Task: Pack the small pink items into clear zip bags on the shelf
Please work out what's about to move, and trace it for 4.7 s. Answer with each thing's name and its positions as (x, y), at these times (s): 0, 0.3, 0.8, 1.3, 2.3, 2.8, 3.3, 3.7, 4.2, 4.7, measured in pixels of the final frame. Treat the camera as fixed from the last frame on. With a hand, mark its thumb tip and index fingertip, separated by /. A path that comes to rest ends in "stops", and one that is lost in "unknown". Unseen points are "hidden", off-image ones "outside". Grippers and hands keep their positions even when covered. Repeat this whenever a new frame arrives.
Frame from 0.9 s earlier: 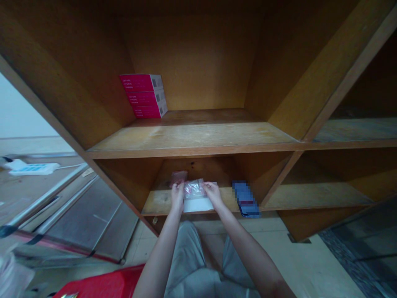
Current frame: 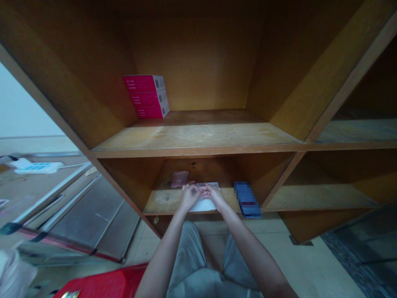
left hand: (199, 191)/(199, 193) (197, 190)/(199, 191) (197, 191)/(198, 192) (195, 186)/(196, 186) (194, 186)/(195, 187) (199, 187)/(201, 188) (203, 199)/(200, 180) (204, 196)/(202, 184) (199, 194)/(197, 184) (197, 194)/(196, 186)
right hand: (206, 184)/(201, 189) (201, 190)/(199, 190) (201, 191)/(198, 193) (198, 184)/(196, 188) (203, 183)/(199, 183) (202, 188)/(198, 192) (200, 193)/(197, 192) (200, 193)/(197, 193) (209, 185)/(206, 183) (209, 192)/(208, 185)

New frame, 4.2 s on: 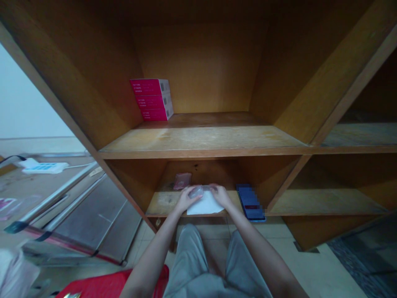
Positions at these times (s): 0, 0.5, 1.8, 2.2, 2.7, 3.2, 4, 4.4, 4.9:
right hand: (212, 187)/(209, 185) (211, 194)/(211, 187) (206, 181)/(200, 178) (203, 182)/(197, 179) stops

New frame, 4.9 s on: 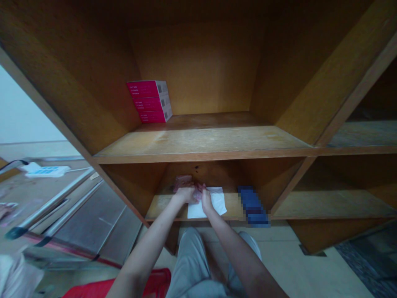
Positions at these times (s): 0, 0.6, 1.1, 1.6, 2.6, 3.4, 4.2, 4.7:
clear zip bag: (196, 195) (196, 195) (194, 195) (197, 191) (201, 201) stops
left hand: (198, 202)/(196, 193) (198, 203)/(196, 195) (197, 200)/(196, 189) (202, 194)/(193, 184) (197, 191)/(198, 190) (199, 195)/(200, 193) (202, 195)/(201, 195) (203, 196)/(202, 195)
right hand: (203, 185)/(196, 184) (203, 186)/(196, 185) (204, 183)/(199, 183) (206, 191)/(203, 189) (209, 190)/(205, 191) (210, 190)/(207, 193) (206, 193)/(205, 194) (205, 194)/(204, 195)

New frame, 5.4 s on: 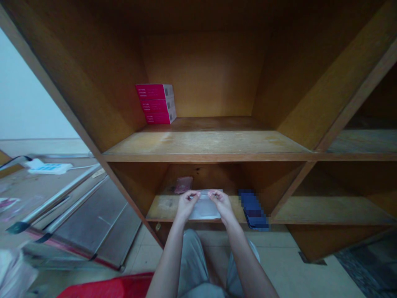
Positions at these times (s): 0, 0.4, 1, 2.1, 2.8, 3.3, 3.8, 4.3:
clear zip bag: (203, 203) (205, 199) (202, 193) (223, 184) stops
clear zip bag: hidden hidden (184, 185) (184, 185) (184, 185) (184, 184) (183, 177) (199, 195)
left hand: (200, 195)/(200, 194) (202, 202)/(201, 195) (202, 199)/(202, 198) (194, 210)/(193, 202) (184, 193)/(181, 189) (180, 192)/(182, 188) (174, 182)/(173, 179) (187, 195)/(186, 194)
right hand: (209, 194)/(208, 194) (211, 192)/(209, 193) (208, 203)/(206, 199) (227, 194)/(223, 187) (227, 194)/(223, 184) (226, 193)/(223, 184) (226, 192)/(224, 184) (211, 190)/(210, 187)

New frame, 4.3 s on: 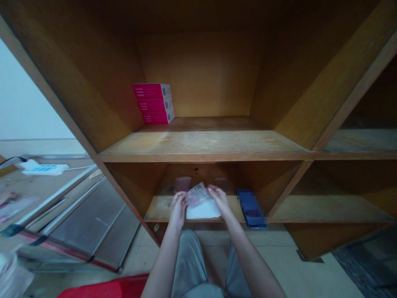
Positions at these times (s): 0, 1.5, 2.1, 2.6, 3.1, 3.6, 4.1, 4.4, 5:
left hand: (185, 195)/(184, 194) (192, 201)/(193, 196) (190, 198)/(192, 194) (194, 196)/(195, 194) (194, 197)/(194, 195) stops
right hand: (210, 190)/(208, 186) (201, 195)/(201, 196) (201, 193)/(199, 195) (197, 194)/(197, 196) (197, 196)/(195, 198) (198, 197)/(195, 198) (199, 197)/(197, 199) (200, 198)/(198, 199) (199, 195)/(198, 199)

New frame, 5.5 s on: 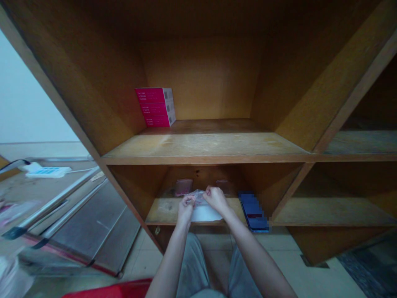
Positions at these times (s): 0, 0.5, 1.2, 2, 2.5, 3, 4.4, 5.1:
left hand: (198, 197)/(197, 199) (198, 197)/(198, 197) (192, 196)/(189, 190) (204, 214)/(201, 192) (204, 209)/(202, 194) (199, 208)/(197, 194) (202, 206)/(202, 193) (202, 205)/(202, 194)
right hand: (205, 194)/(205, 197) (205, 195)/(199, 195) (201, 197)/(198, 192) (201, 204)/(197, 202) (201, 204)/(197, 204) (211, 187)/(206, 185) (207, 186)/(198, 185) (208, 186)/(200, 185)

